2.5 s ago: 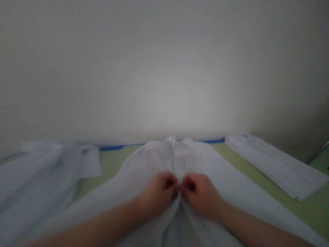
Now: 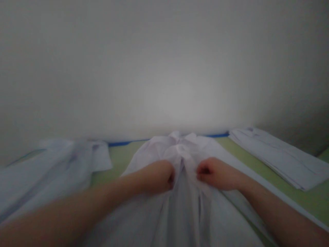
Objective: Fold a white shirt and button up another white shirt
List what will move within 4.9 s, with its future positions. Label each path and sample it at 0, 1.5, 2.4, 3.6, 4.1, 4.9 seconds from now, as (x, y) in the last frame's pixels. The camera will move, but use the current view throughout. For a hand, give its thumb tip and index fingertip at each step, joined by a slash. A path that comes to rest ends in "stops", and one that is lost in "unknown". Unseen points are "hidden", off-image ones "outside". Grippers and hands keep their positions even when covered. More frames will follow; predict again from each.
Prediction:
white long-sleeved shirt: (180, 192) (177, 189) (174, 192) (167, 196) (164, 196) (160, 197)
left hand: (171, 184)/(169, 189) (181, 182)/(178, 190) (180, 181)/(177, 187) (179, 159)/(176, 164) (182, 148)/(181, 144) (160, 181)/(163, 184)
right hand: (199, 178)/(202, 183) (189, 183)/(193, 191) (184, 184)/(188, 187) (176, 196)/(192, 195) (184, 185)/(173, 171) (179, 184)/(181, 185)

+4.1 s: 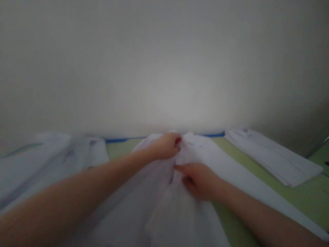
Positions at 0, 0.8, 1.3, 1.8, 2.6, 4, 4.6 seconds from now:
white long-sleeved shirt: (167, 192) (163, 194) (164, 193) (164, 193) (164, 192) (161, 193) (158, 194)
left hand: (182, 145)/(181, 142) (162, 178)/(165, 182) (170, 179)/(171, 186) (171, 179)/(173, 187) (174, 179)/(176, 182) (170, 180)/(173, 183) (175, 187)/(169, 191)
right hand: (186, 180)/(175, 168) (181, 180)/(182, 181) (178, 180)/(178, 181) (177, 183)/(176, 184) (178, 179)/(178, 178) (177, 178)/(178, 178) (176, 183)/(176, 182)

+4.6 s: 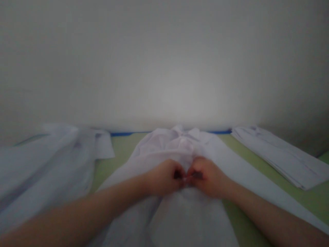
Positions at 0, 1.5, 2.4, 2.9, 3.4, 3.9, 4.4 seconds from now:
white long-sleeved shirt: (172, 192) (173, 194) (172, 192) (169, 185) (174, 183) (171, 188) (187, 193)
left hand: (189, 184)/(183, 188) (182, 190)/(183, 197) (174, 207)/(172, 207) (179, 231)/(170, 231) outside (180, 136)/(176, 128) (222, 155)/(226, 143)
right hand: (189, 180)/(189, 179) (189, 186)/(189, 189) (186, 205)/(187, 203) (190, 202)/(191, 190) (202, 154)/(202, 153) (213, 149)/(215, 142) (222, 151)/(221, 149)

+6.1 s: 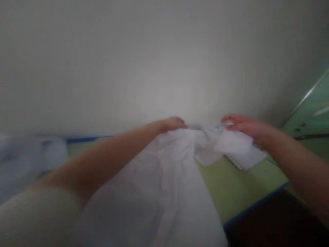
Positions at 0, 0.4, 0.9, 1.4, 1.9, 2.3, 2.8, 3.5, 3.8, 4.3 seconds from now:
white long-sleeved shirt: (162, 189) (149, 197) (140, 186) (138, 186) (138, 188) (139, 187) (139, 188) (137, 190) stops
left hand: (188, 129)/(186, 126) (154, 152)/(159, 140) (134, 164)/(147, 147) (144, 157)/(143, 151) (143, 157)/(139, 155) (143, 156)/(142, 154) (141, 159)/(137, 159) (139, 161)/(135, 164) (138, 162)/(135, 166) (139, 160)/(132, 165)
right hand: (225, 128)/(221, 122) (152, 136)/(154, 136) (142, 165)/(147, 151) (143, 158)/(149, 157) (143, 158)/(145, 158) (146, 155)/(147, 158) (148, 156)/(153, 161) (145, 162)/(147, 166) (144, 165)/(146, 168) (145, 160)/(147, 164)

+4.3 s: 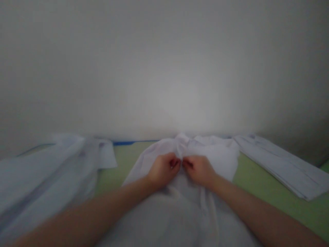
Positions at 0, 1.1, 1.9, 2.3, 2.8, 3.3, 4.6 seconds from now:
left hand: (179, 164)/(173, 168) (181, 164)/(180, 158) (183, 165)/(180, 164) (181, 159)/(180, 161) (181, 160)/(181, 163) (184, 164)/(183, 165) (182, 169)/(179, 166)
right hand: (184, 164)/(185, 169) (184, 166)/(184, 165) (186, 160)/(187, 162) (187, 160)/(187, 162) (187, 162)/(189, 165) (185, 163)/(187, 166) (187, 169)/(188, 172)

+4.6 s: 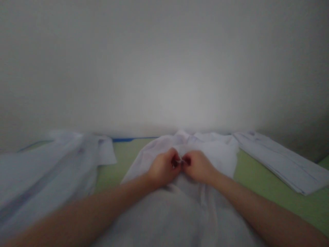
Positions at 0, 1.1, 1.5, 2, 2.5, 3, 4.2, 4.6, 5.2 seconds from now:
white long-sleeved shirt: (177, 196) (178, 193) (178, 192) (178, 194) (178, 194) (177, 194) (168, 194) (165, 192) (169, 199)
left hand: (179, 166)/(177, 162) (180, 160)/(173, 158) (181, 159)/(171, 158) (179, 159)/(176, 155) (179, 159)/(176, 155) (176, 165)/(179, 156) (147, 144)/(149, 145) unknown
right hand: (185, 166)/(185, 169) (182, 162)/(185, 165) (181, 162)/(183, 162) (180, 163)/(182, 163) (179, 163)/(181, 163) (180, 167)/(180, 150) (184, 179)/(182, 155) (182, 172)/(180, 150) (198, 138)/(192, 136)

